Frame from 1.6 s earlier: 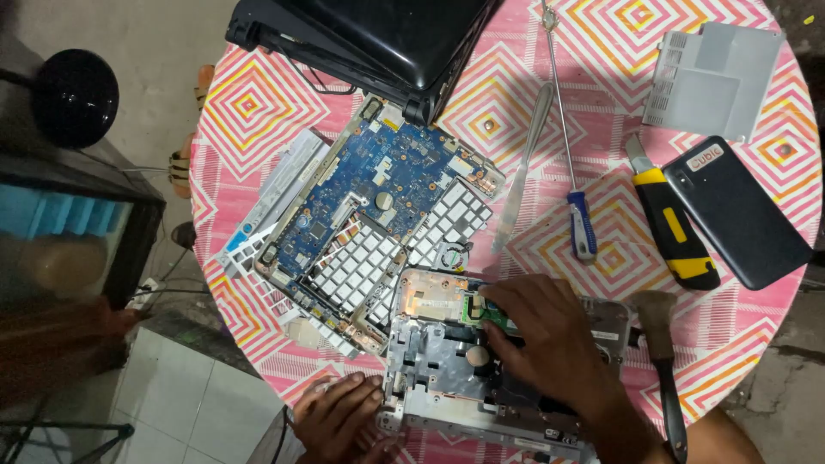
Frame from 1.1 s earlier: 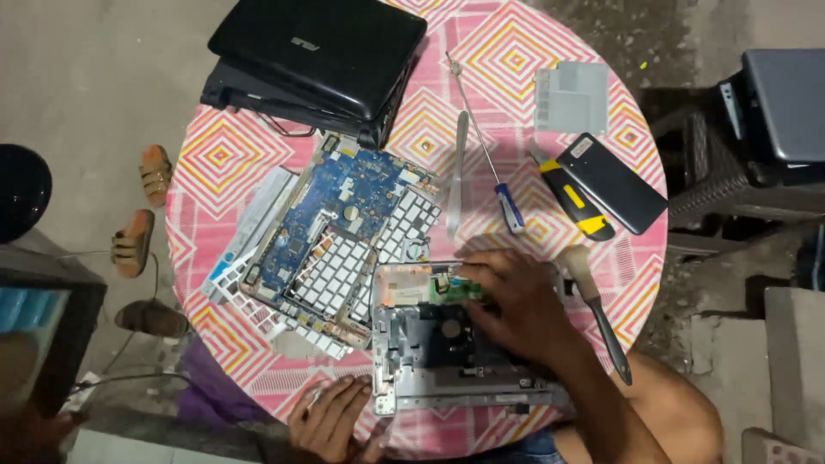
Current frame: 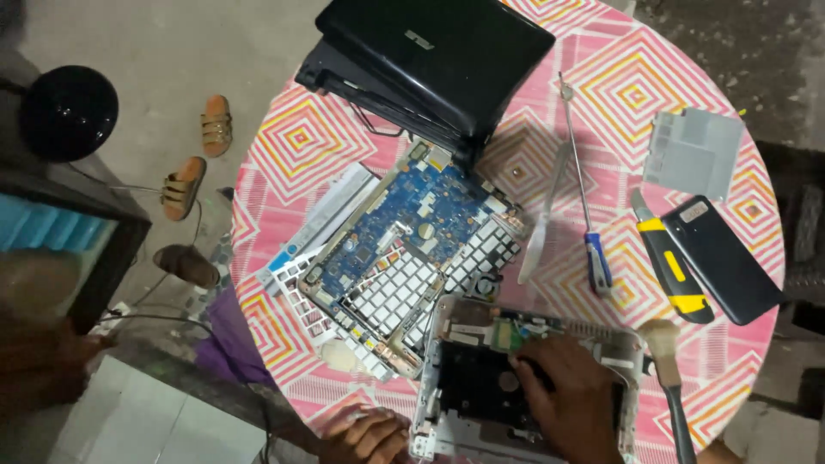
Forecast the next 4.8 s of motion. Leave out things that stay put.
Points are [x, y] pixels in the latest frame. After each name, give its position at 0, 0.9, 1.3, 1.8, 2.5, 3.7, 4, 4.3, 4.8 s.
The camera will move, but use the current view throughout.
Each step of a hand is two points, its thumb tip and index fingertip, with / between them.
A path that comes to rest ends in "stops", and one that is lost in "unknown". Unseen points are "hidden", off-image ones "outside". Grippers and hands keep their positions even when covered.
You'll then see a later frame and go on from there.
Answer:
small black screwdriver: [538, 372] [551, 377] [522, 333] [528, 331] [523, 327] [545, 333] [568, 332] [565, 336] [554, 331]
left hand: [406, 441]/[406, 431] [405, 446]/[406, 430] [406, 451]/[407, 427] [401, 450]/[408, 444] [397, 455]/[407, 440] [401, 452]/[408, 437] [404, 447]/[408, 438] [399, 448]/[407, 442] [400, 454]/[406, 445]
right hand: [516, 358]/[519, 358] [532, 361]/[531, 356] [509, 346]/[499, 321] [505, 343]/[506, 324] [512, 358]/[515, 333] [528, 352]/[531, 333] [551, 344]/[554, 330] [546, 345]/[549, 333] [536, 346]/[533, 332]

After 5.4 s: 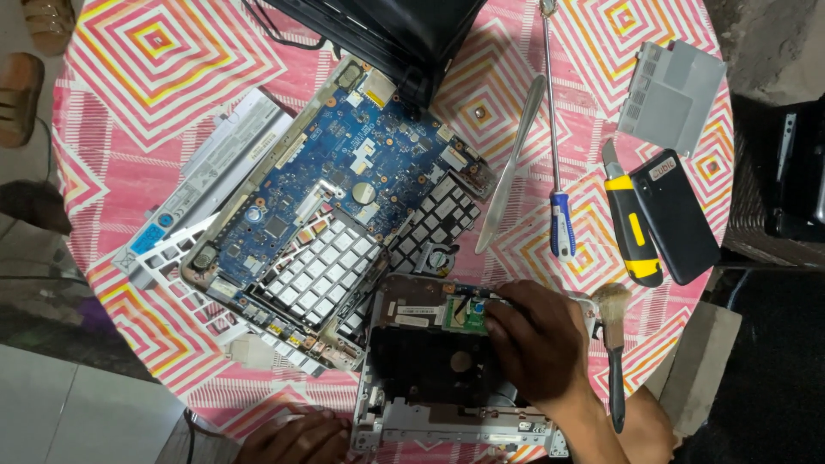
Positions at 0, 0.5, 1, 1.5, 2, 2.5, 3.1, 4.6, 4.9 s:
small black screwdriver: [507, 305] [512, 332] [507, 310] [512, 320] [515, 326] [511, 325] [513, 322] [513, 317] [514, 309]
right hand: [488, 318]/[490, 303] [494, 318]/[498, 319] [482, 316]/[482, 311] [494, 330]/[490, 310] [495, 307]/[492, 307] [490, 305]/[491, 304] [489, 306]/[494, 305] [481, 308]/[484, 305] [484, 313]/[486, 304]

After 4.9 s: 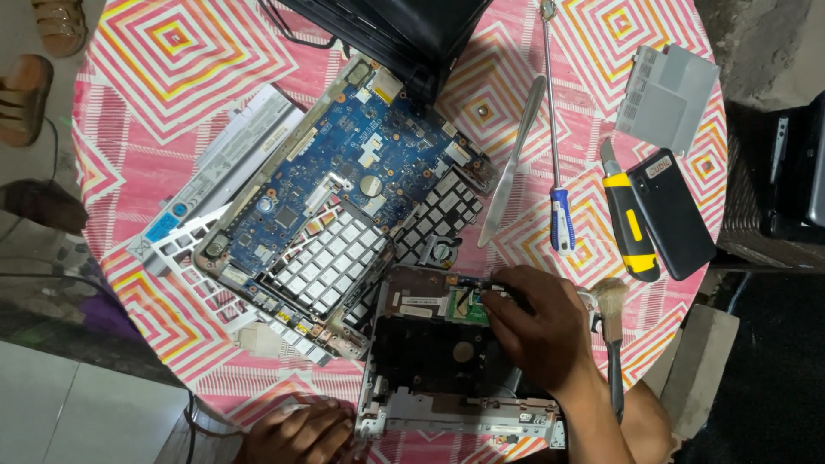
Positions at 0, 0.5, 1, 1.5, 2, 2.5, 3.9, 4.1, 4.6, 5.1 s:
small black screwdriver: [516, 298] [516, 313] [520, 311] [518, 316] [525, 321] [527, 323] hidden hidden hidden hidden
left hand: [348, 438]/[350, 423] [345, 442]/[350, 421] [344, 444]/[348, 420] [342, 439]/[343, 420] [477, 377]/[493, 311] [495, 367]/[503, 308] [504, 374]/[519, 314] [503, 374]/[517, 312] [502, 370]/[515, 315] [509, 377]/[513, 327]
right hand: [486, 302]/[488, 294] [489, 301]/[485, 294] [491, 302]/[493, 293] [496, 306]/[491, 297] [507, 311]/[507, 307] [512, 309]/[507, 307] [509, 325]/[504, 315] [509, 319]/[498, 313] [484, 321]/[486, 305] [550, 322]/[537, 323]

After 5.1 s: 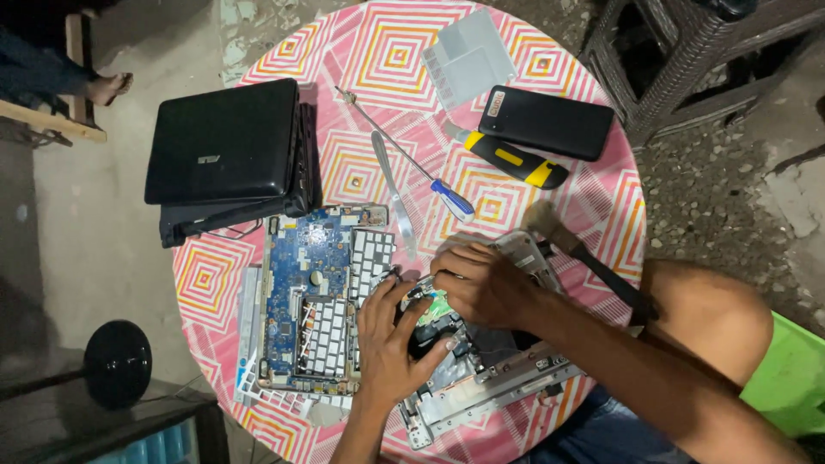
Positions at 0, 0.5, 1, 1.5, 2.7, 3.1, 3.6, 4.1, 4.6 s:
small black screwdriver: hidden [581, 273] hidden hidden [499, 353] [535, 346] [571, 332] [553, 335] [563, 336]
left hand: [449, 337]/[432, 301] [405, 348]/[405, 314] [419, 340]/[414, 315] [406, 316]/[398, 306] [442, 435]/[418, 410] [441, 437]/[421, 410] [448, 446]/[419, 410] [441, 440]/[416, 407] [432, 439]/[414, 408]
right hand: [451, 279]/[442, 287] [557, 260]/[554, 253] [595, 327]/[578, 316] [580, 312]/[579, 322] [480, 344]/[481, 341] [522, 340]/[525, 333] [548, 316]/[543, 316] [532, 319]/[528, 316] [556, 324]/[545, 320]

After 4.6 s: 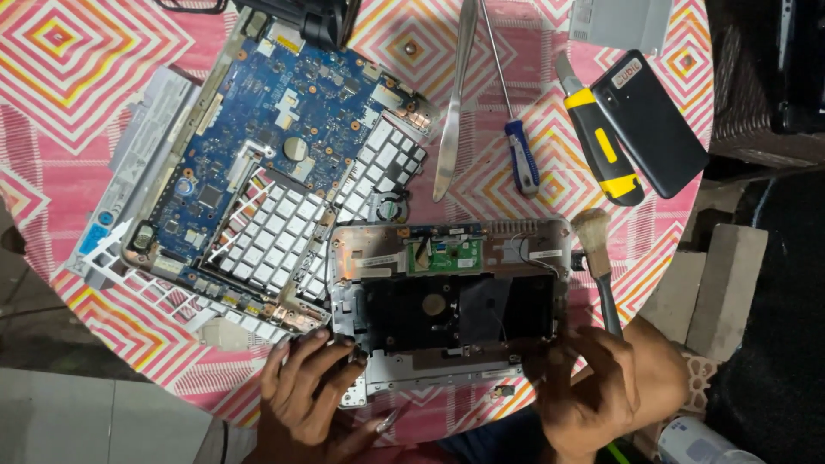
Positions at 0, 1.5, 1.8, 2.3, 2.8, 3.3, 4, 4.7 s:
small black screwdriver: [576, 366] [556, 273] [559, 273] stops
right hand: [568, 347]/[567, 342] [538, 256]/[543, 226] [540, 257]/[543, 231] [540, 255]/[540, 233] [543, 256]/[547, 232] stops

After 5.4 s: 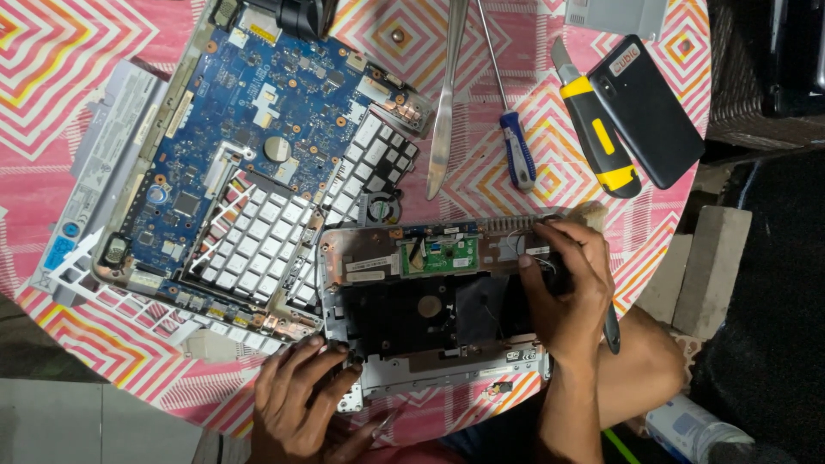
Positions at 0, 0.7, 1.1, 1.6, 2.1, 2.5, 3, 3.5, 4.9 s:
small black screwdriver: [557, 272] [558, 270] [561, 272] [559, 272] [558, 271] [560, 272] [557, 272] [525, 323] [500, 343]
left hand: [378, 421]/[358, 372] [378, 420]/[358, 373] [378, 420]/[358, 375] [379, 420]/[359, 371] [376, 422]/[358, 373] [377, 420]/[357, 373] [376, 422]/[358, 373] [380, 419]/[358, 371] [179, 287]/[103, 238]
right hand: [531, 255]/[539, 226] [537, 251]/[540, 227] [538, 253]/[544, 224] [536, 252]/[542, 225] [534, 252]/[542, 225] [533, 253]/[543, 226] [533, 252]/[537, 229] [504, 308]/[503, 294] [479, 337]/[476, 326]

